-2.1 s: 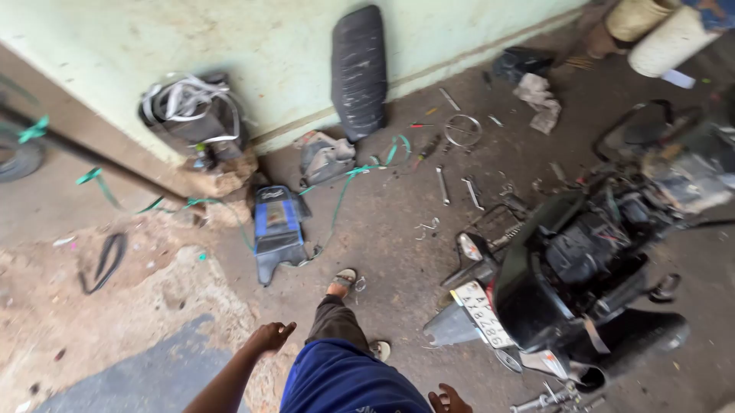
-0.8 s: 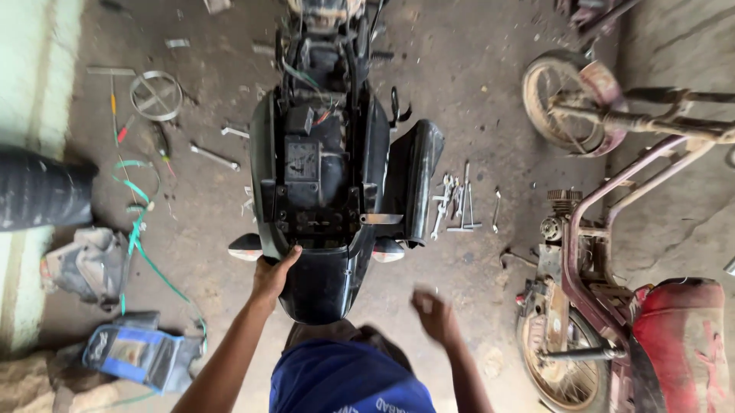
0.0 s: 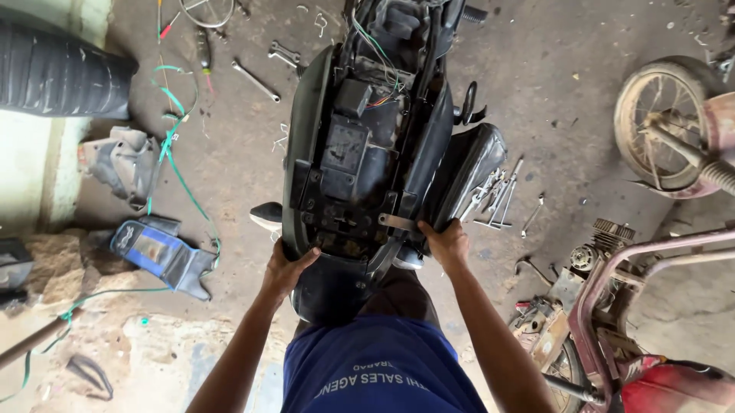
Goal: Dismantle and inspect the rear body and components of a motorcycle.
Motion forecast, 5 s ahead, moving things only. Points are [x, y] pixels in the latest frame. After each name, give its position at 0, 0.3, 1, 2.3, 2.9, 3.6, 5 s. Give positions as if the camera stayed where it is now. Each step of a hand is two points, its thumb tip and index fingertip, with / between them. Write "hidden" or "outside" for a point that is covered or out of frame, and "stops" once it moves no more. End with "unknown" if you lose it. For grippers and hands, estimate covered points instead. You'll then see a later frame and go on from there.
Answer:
black U-shaped grab rail: hidden hidden hidden hidden outside outside [363, 349]
left hand: [319, 251]/[291, 238] [321, 242]/[255, 216] [383, 229]/[333, 177] [384, 225]/[334, 167] [388, 235]/[344, 178] [385, 226]/[341, 181] [361, 382]/[381, 367]
right hand: [420, 224]/[447, 226] [424, 230]/[451, 231] [424, 227]/[448, 228] [425, 225]/[450, 229] outside outside [472, 251]/[463, 246]

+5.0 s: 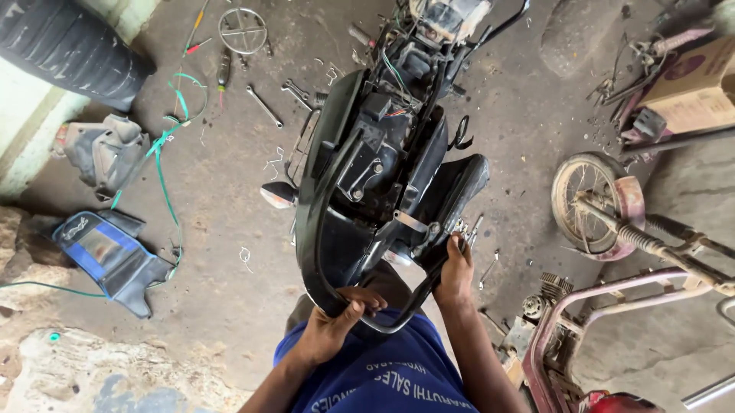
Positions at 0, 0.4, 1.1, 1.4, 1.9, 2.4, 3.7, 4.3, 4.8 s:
black U-shaped grab rail: [373, 258] [376, 234] [380, 210] [375, 210] [377, 209] [381, 219] [370, 215] [354, 236] [349, 231]
handful of steel bolts: hidden hidden hidden [451, 183] [426, 203] [359, 181] [495, 188] hidden hidden
left hand: [358, 303]/[374, 301] [317, 215]/[320, 219] [318, 210]/[321, 209] [316, 208]/[320, 206] [323, 210]/[324, 208] [334, 212]/[332, 217] [316, 213]/[317, 217] [306, 209]/[304, 217] [293, 209]/[295, 215]
right hand: [454, 235]/[447, 231] [457, 208]/[457, 201] [424, 187]/[424, 179] [457, 183]/[455, 175] [423, 208]/[426, 203] [356, 185]/[355, 178] [504, 168]/[489, 182] [406, 258]/[409, 258] [402, 257]/[401, 256]

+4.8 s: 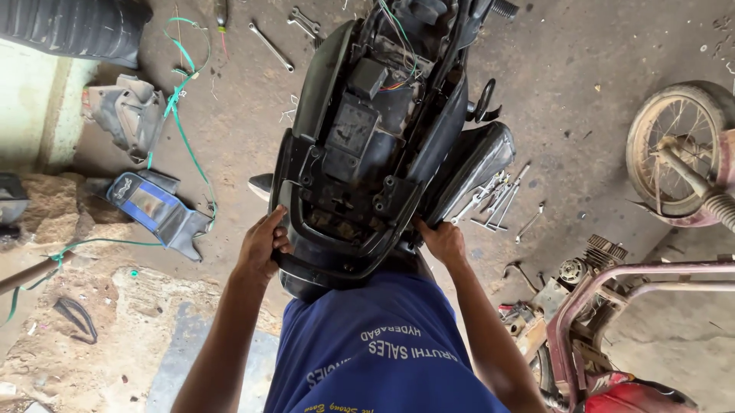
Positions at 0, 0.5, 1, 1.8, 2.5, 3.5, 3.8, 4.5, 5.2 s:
left hand: [280, 209]/[286, 211] [278, 206]/[274, 203] [375, 224]/[365, 187] [316, 255]/[314, 250] [330, 290]/[308, 262] [335, 289]/[313, 264] [348, 254]/[330, 240] [377, 205]/[374, 192] [381, 205]/[376, 196]
right hand: [416, 231]/[417, 226] [424, 207]/[434, 214] [413, 213]/[413, 210] [411, 198]/[411, 198] [427, 223]/[430, 222] [419, 205]/[439, 239] [416, 203]/[441, 234] [415, 203]/[436, 231] [414, 184]/[420, 209]

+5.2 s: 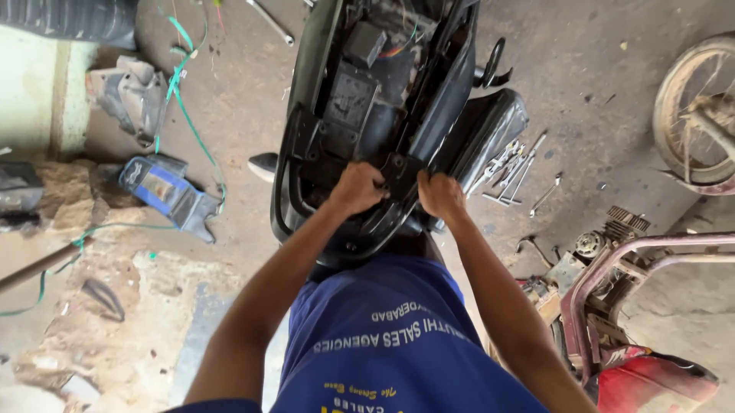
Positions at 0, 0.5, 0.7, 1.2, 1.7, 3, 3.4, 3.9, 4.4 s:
black U-shaped grab rail: [342, 202] [342, 203] [342, 197] [348, 204] [379, 191] [364, 196] stops
handful of steel bolts: hidden hidden hidden hidden hidden [503, 162] [466, 146] [443, 153] [431, 164]
left hand: [386, 191]/[382, 182] [395, 194]/[377, 180] [423, 228]/[400, 191] [450, 218]/[411, 183] [465, 207]/[423, 166] [439, 201]/[430, 176] stops
right hand: [422, 169]/[428, 194] [420, 167]/[427, 193] [422, 165]/[431, 186] [430, 176]/[431, 182] [443, 154]/[457, 177] [483, 157]/[478, 163] [454, 139]/[449, 146] [440, 157]/[434, 147] [432, 165]/[429, 162]

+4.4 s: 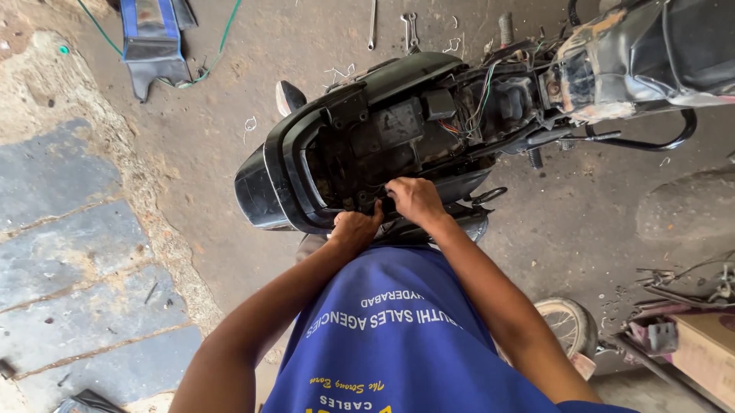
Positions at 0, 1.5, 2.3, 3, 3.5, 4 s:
black U-shaped grab rail: [322, 166] [321, 169] [323, 163] [330, 161] [336, 156] [327, 163]
handful of steel bolts: [389, 192] hidden hidden hidden hidden [415, 195]
right hand: [390, 192]/[390, 188] [388, 191]/[390, 190] [378, 187]/[391, 187] [380, 180]/[392, 181] [392, 180]/[390, 173] [425, 182]/[414, 180]

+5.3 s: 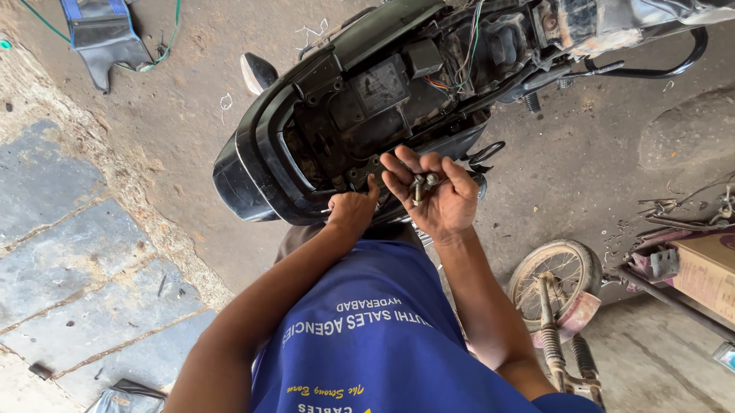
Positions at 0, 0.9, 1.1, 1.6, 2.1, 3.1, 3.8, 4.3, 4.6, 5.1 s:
handful of steel bolts: [423, 186] [419, 187] [415, 197] [416, 204] [419, 169] [392, 157] [392, 152] [383, 155] [379, 157] hidden
left hand: [362, 205]/[371, 173] [363, 207]/[372, 175] [365, 208]/[366, 191] [364, 207]/[372, 176] [364, 208]/[373, 177] [363, 198]/[372, 171] stops
right hand: [446, 162]/[427, 164] [462, 160]/[428, 156] [443, 181]/[421, 158] [427, 191]/[423, 189] [426, 163]/[415, 158] [395, 159]/[392, 151] [387, 152]/[389, 145] [385, 156]/[385, 150] [384, 160]/[383, 153] [383, 161]/[384, 161]

